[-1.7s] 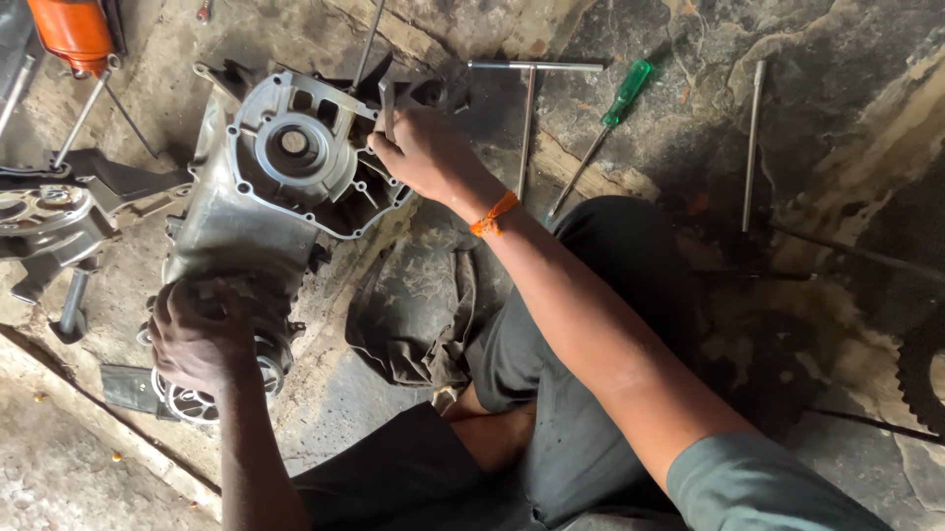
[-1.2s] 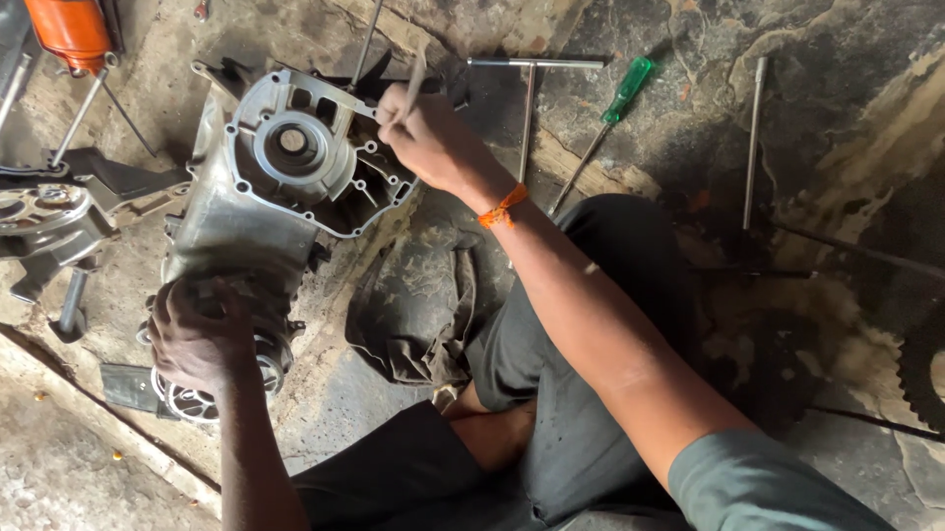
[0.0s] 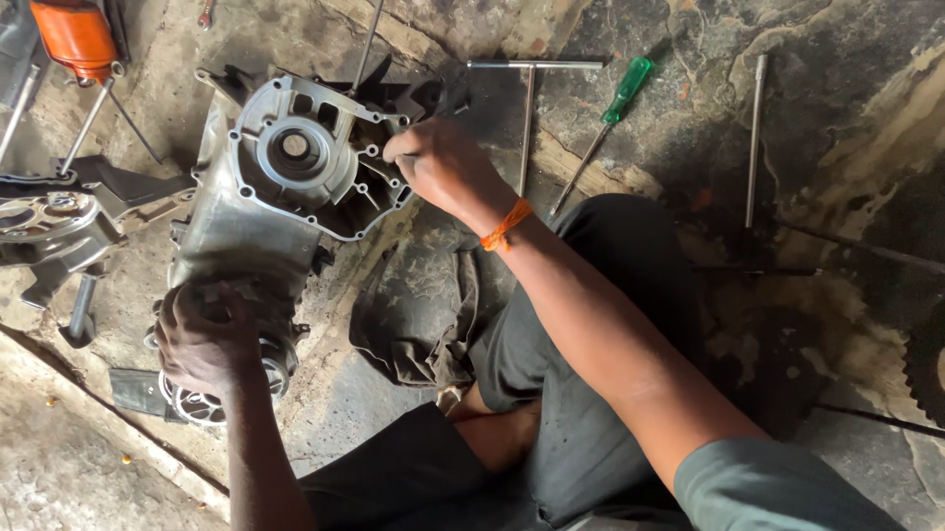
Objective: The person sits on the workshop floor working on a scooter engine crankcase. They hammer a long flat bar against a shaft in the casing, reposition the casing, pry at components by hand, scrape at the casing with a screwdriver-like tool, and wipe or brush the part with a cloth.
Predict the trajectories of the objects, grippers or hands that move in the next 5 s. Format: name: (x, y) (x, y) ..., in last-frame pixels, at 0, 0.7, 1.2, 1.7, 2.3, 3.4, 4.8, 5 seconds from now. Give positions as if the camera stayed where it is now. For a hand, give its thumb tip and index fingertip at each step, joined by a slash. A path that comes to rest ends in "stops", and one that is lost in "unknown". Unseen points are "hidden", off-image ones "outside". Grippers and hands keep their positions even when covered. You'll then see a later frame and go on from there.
silver engine crankcase: (254, 232) (254, 232) (254, 233) (258, 234) (260, 237) (255, 244) (273, 227) (268, 229)
flat green and silver hacksaw blade: (413, 155) (428, 124) (398, 126) (421, 83) (401, 111) (470, 109) (513, 132) (513, 132)
dirty grey-brown rag: (424, 345) (424, 345) (424, 345) (424, 345) (424, 345) (424, 345) (327, 469) (331, 363)
left hand: (217, 289)/(204, 293) (216, 287)/(199, 292) (215, 287)/(200, 290) (217, 288)/(205, 292) (219, 288)/(206, 293) (219, 289)/(200, 296) (232, 269)/(216, 275) (236, 278)/(215, 281)
right hand: (398, 156)/(392, 151) (397, 141)/(396, 135) (382, 154)/(385, 148) (397, 115)/(407, 120) (392, 140)/(406, 150) (519, 132)/(522, 128) (374, 467)/(317, 445) (377, 403)/(348, 403)

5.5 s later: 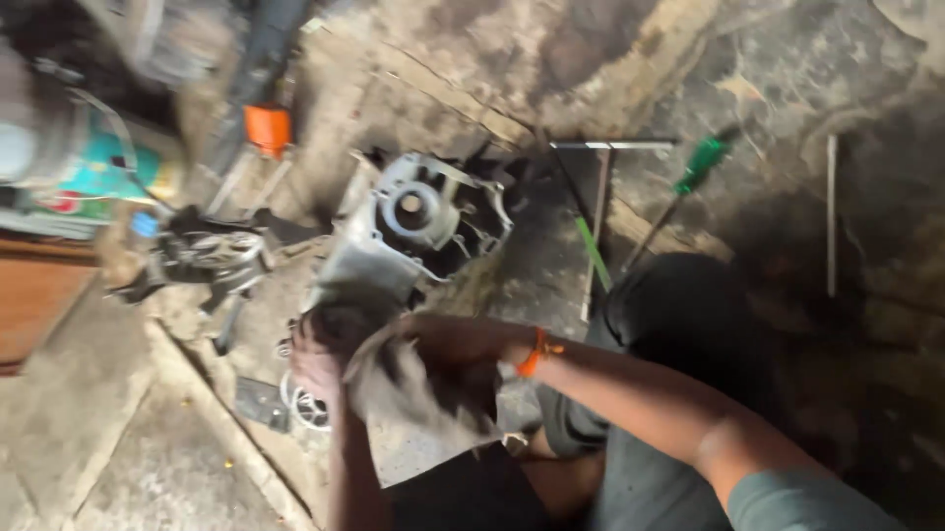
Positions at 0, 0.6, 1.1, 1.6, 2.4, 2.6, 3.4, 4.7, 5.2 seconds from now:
silver engine crankcase: (369, 270) (348, 296) (348, 296) (348, 296) (348, 296) (367, 274) (366, 264) (374, 263) (378, 255)
dirty grey-brown rag: (413, 386) (424, 331) (394, 410) (516, 292) (550, 239) (565, 240) (549, 224) (531, 238) (429, 323)
left hand: (344, 318)/(316, 310) (371, 366)/(375, 360) (343, 394)/(344, 388) (478, 394)/(479, 349) (371, 304)/(315, 290) (363, 275)/(308, 272) (367, 285)/(299, 268) (376, 280)/(308, 269) (384, 279)/(312, 268)
right hand: (417, 359)/(384, 341) (458, 274)/(426, 245) (417, 383)/(412, 325) (508, 239)/(512, 233) (511, 249)/(529, 190) (524, 246)/(538, 209) (548, 254)/(543, 194) (494, 273)/(495, 251) (436, 324)/(439, 292)

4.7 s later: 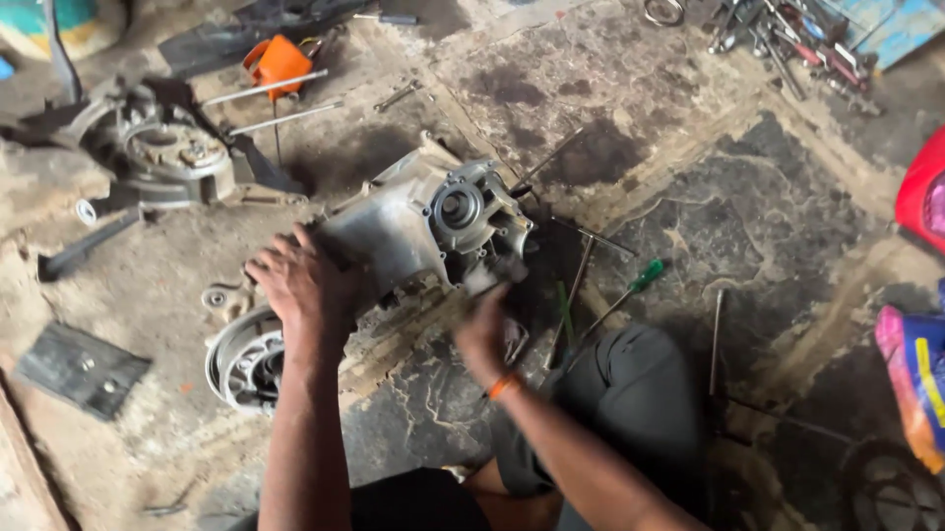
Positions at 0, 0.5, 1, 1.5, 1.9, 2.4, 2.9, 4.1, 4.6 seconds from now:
silver engine crankcase: (381, 248) (385, 242) (386, 241) (386, 246) (374, 261) (393, 217) (379, 237) (357, 247) (358, 248)
dirty grey-brown rag: (499, 288) (393, 331) (394, 334) (472, 346) (454, 344) (485, 255) hidden (434, 336) (444, 390)
left hand: (367, 266)/(290, 223) (368, 269)/(289, 225) (364, 270)/(289, 228) (363, 275)/(277, 229) (324, 264)/(294, 245) (385, 228)/(310, 190) (305, 235)/(286, 212) (341, 273)/(259, 230) (340, 275)/(249, 226)
right hand: (463, 305)/(469, 287) (409, 332)/(421, 302) (388, 331)/(397, 310) (459, 300)/(459, 268) (452, 295)/(451, 290) (484, 267)/(480, 237) (471, 281)/(477, 270) (427, 319)/(433, 276) (452, 408)/(468, 394)

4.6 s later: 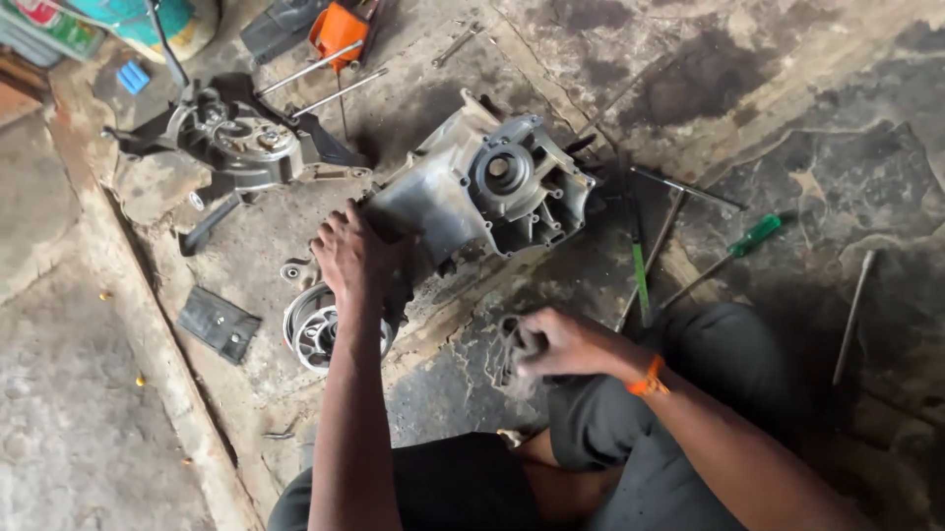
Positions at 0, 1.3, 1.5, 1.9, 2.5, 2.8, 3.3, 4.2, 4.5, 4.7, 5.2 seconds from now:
flat green and silver hacksaw blade: (636, 248) (636, 248) (636, 248) (629, 234) (618, 215) (587, 234) (480, 327) (569, 201) (546, 175) (539, 188) (529, 183)
dirty grey-brown rag: (517, 351) (499, 346) (492, 339) (497, 339) (491, 330) (482, 325) (435, 313) (516, 344) stops
left hand: (420, 241)/(343, 204) (467, 313)/(477, 311) (467, 304)/(473, 312) (469, 306)/(471, 302) (475, 309)/(481, 307) (463, 306)/(468, 298) (392, 308)/(396, 297) (440, 271)/(389, 232) (444, 266)/(390, 232) (441, 256)/(392, 227) (425, 261)/(390, 229)
right hand: (523, 369)/(543, 356) (498, 338)/(493, 311) (549, 267)/(566, 263) (620, 243)/(637, 228) (617, 215)/(622, 214) (573, 236)/(569, 238) (502, 342)/(514, 340) (553, 160)/(558, 131) (535, 170)/(539, 139) (538, 178)/(538, 144) (524, 180)/(519, 145)

